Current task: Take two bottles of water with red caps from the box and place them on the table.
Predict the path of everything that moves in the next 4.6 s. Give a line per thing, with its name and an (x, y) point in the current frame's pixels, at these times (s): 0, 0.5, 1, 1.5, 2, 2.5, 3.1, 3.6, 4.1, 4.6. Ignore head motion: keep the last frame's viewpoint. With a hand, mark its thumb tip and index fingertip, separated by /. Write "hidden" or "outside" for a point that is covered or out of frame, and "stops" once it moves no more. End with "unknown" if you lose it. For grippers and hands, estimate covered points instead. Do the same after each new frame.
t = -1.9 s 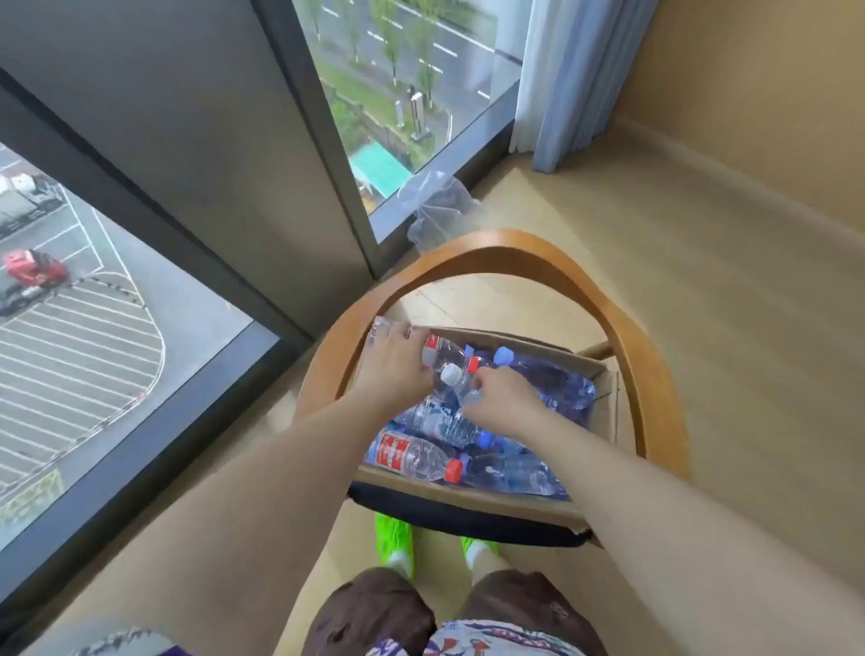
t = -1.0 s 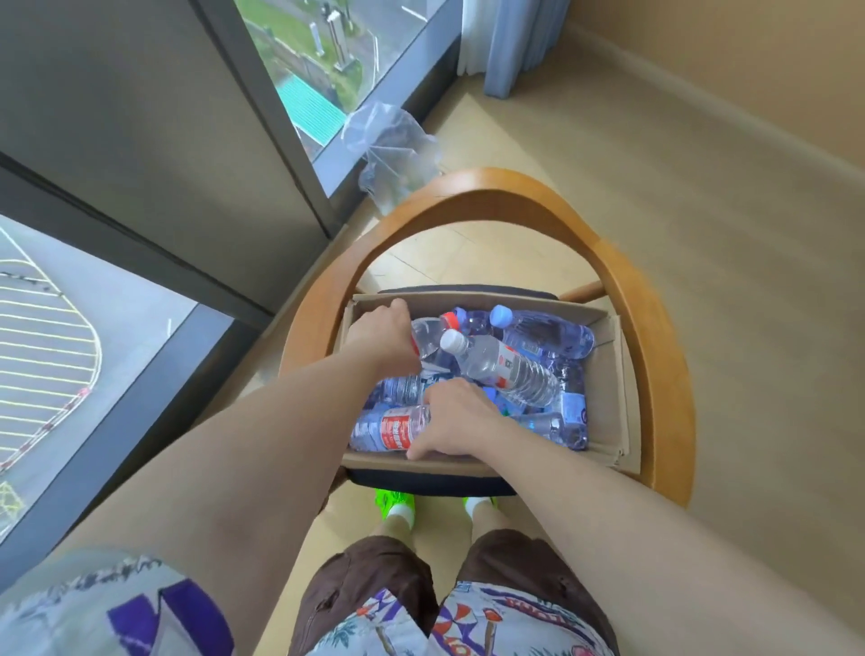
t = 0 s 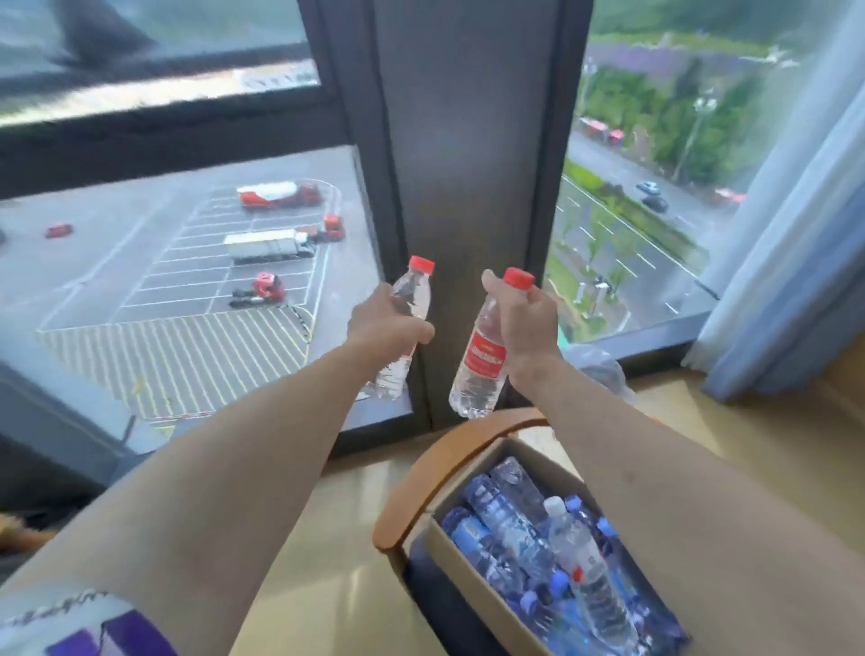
red-capped water bottle: (401, 329) outside hidden hidden hidden hidden hidden hidden hidden hidden
red-capped water bottle: (488, 346) outside hidden hidden hidden hidden hidden hidden hidden hidden
left hand: (431, 334)/(407, 307) outside unknown
right hand: (485, 274)/(488, 293) outside unknown

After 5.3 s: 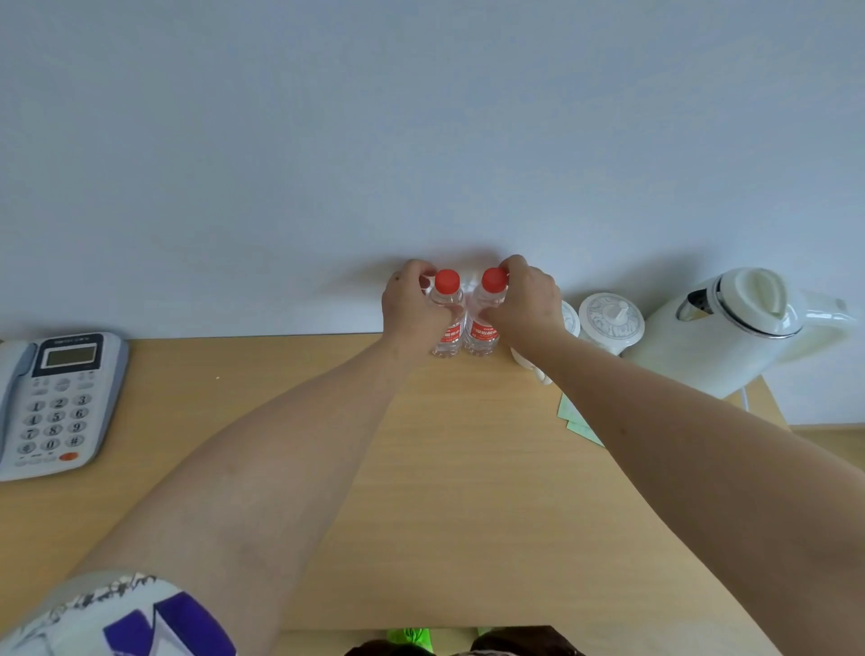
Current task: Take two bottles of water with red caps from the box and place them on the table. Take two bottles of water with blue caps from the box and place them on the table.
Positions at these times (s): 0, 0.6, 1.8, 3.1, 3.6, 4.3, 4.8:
red-capped water bottle: (447, 318) (440, 298) hidden hidden hidden hidden hidden
red-capped water bottle: (485, 317) (484, 351) hidden hidden hidden hidden hidden
left hand: (462, 306)/(435, 276) (579, 283)/(563, 237) unknown
right hand: (489, 309)/(502, 278) (583, 311)/(625, 244) unknown

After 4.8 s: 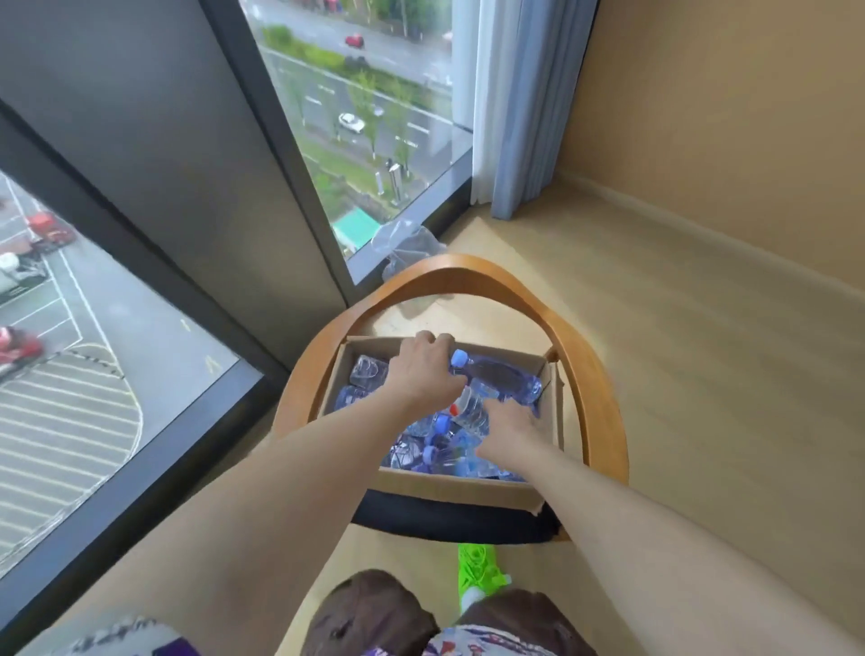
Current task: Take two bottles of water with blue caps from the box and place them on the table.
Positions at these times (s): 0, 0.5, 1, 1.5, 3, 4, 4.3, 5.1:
tapered water bottle with light blue cap: (499, 376) (499, 376) (502, 374) (511, 374) outside hidden hidden hidden
tapered water bottle with light blue cap: (473, 463) (473, 463) (456, 462) (482, 457) outside hidden hidden hidden
left hand: (456, 376)/(447, 354) (468, 368)/(448, 360) (492, 360)/(465, 362) (525, 369)/(501, 359) outside unknown
right hand: (486, 443)/(485, 413) (462, 462)/(464, 449) (451, 471)/(467, 455) (470, 474)/(495, 445) outside unknown

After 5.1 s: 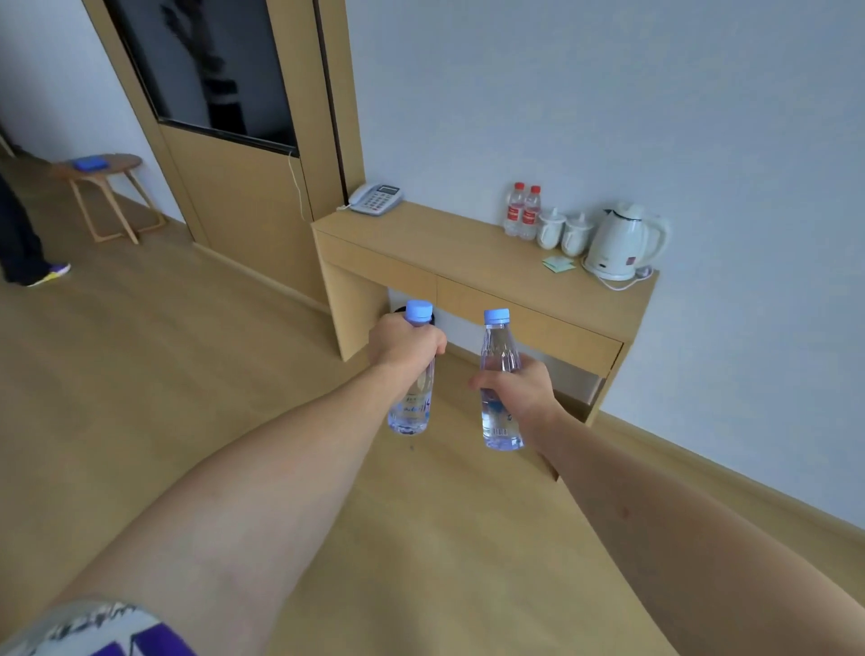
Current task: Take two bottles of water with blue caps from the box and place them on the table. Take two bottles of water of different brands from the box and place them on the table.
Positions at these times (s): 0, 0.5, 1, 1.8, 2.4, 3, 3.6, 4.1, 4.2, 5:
tapered water bottle with light blue cap: (414, 369) (441, 252) (445, 219) (463, 197) (474, 198) (475, 197) (482, 195) (484, 196) (484, 196) (470, 178)
tapered water bottle with light blue cap: (500, 380) (492, 275) (485, 233) (492, 210) (490, 212) (490, 207) (497, 206) (497, 206) (498, 206) (489, 190)
left hand: (437, 348)/(423, 342) (457, 240)/(450, 237) (460, 207)/(455, 209) (482, 180)/(473, 192) (487, 190)/(481, 193) (480, 192)/(481, 190) (488, 190)/(486, 188) (489, 190)/(483, 189) (490, 190)/(484, 188) (484, 168)/(488, 158)
right hand: (472, 386)/(485, 376) (472, 270)/(485, 268) (464, 219)/(478, 223) (481, 190)/(488, 196) (483, 195)/(497, 199) (490, 191)/(498, 189) (496, 190)/(505, 189) (501, 190)/(504, 190) (501, 190)/(503, 190) (488, 178)/(506, 169)

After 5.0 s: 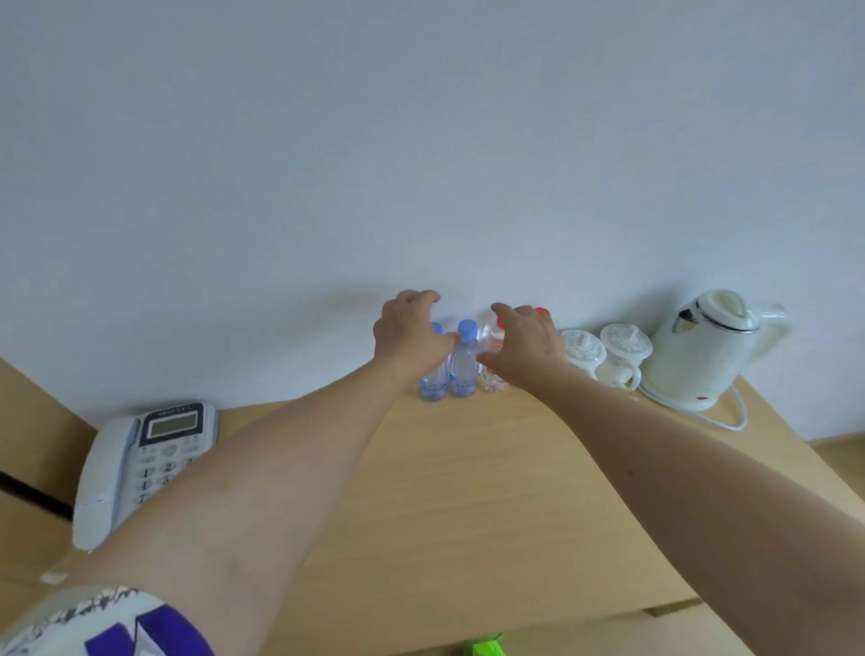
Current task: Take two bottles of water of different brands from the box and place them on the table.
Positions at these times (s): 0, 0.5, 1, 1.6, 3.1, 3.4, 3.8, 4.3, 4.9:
left hand: (454, 333)/(434, 297) (724, 458)/(702, 390) outside unknown
right hand: (477, 350)/(493, 311) (722, 502)/(787, 447) outside unknown

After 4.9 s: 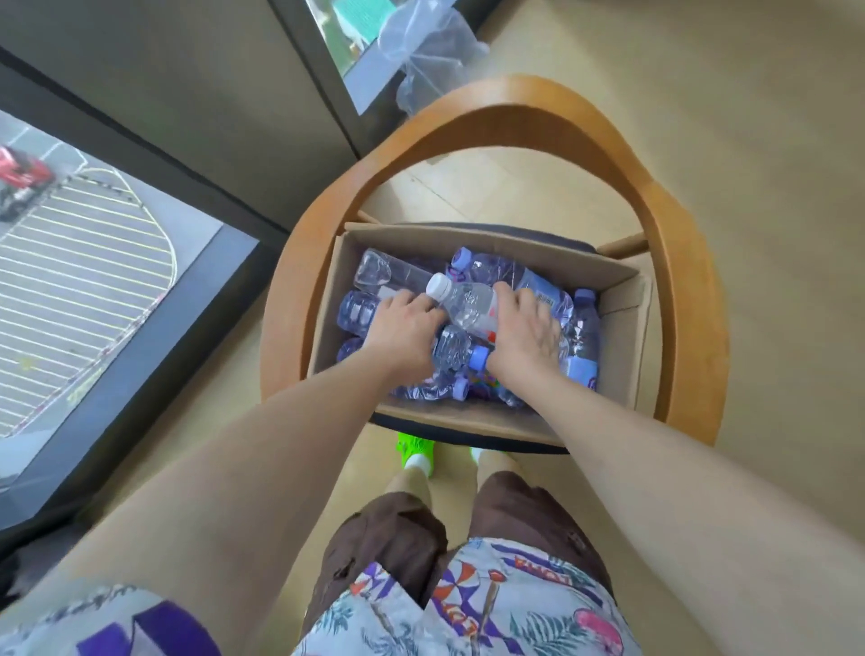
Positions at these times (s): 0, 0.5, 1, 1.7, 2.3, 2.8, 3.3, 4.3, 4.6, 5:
ribbed water bottle with dark blue cap: (419, 335) (425, 332) (374, 217) outside outside outside hidden hidden hidden hidden
white-capped water bottle: (484, 311) (495, 310) (505, 231) outside outside outside outside hidden hidden hidden
left hand: (421, 358)/(441, 316) (416, 358)/(444, 305) (398, 233)/(377, 177) outside outside unknown
right hand: (500, 356)/(496, 296) (502, 342)/(511, 301) (454, 275)/(524, 204) outside outside outside outside unknown

